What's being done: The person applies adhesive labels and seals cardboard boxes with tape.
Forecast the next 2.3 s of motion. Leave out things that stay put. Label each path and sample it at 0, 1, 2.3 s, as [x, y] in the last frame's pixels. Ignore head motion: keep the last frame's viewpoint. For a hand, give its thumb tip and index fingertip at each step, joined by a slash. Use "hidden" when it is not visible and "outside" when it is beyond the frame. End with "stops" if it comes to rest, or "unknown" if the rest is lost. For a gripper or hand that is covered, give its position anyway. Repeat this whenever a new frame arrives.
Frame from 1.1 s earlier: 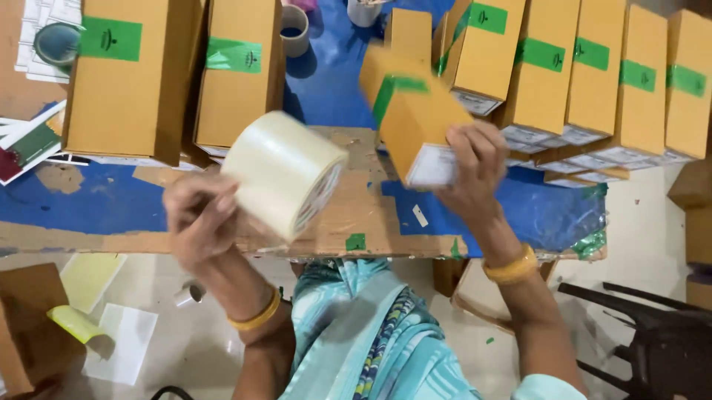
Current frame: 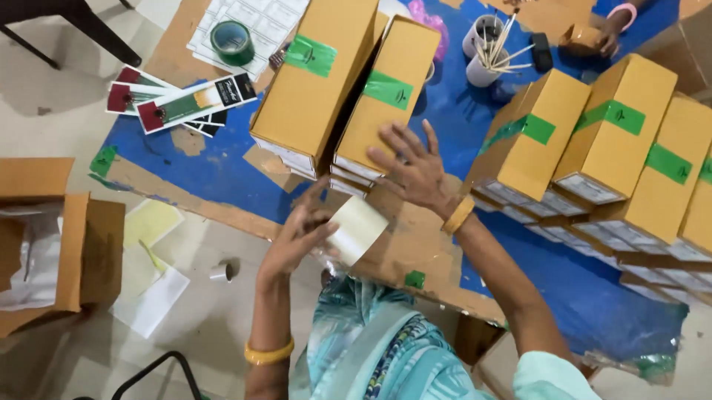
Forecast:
clear packing tape roll: [354, 230] [362, 243] [507, 264]
brown box with green tape and white label: [387, 96] [476, 220] [460, 231]
left hand: [334, 228]/[324, 185] [344, 244]/[340, 197] [452, 212]/[447, 216]
right hand: [388, 173]/[385, 143] [467, 249]/[516, 196] [511, 267]/[564, 260]

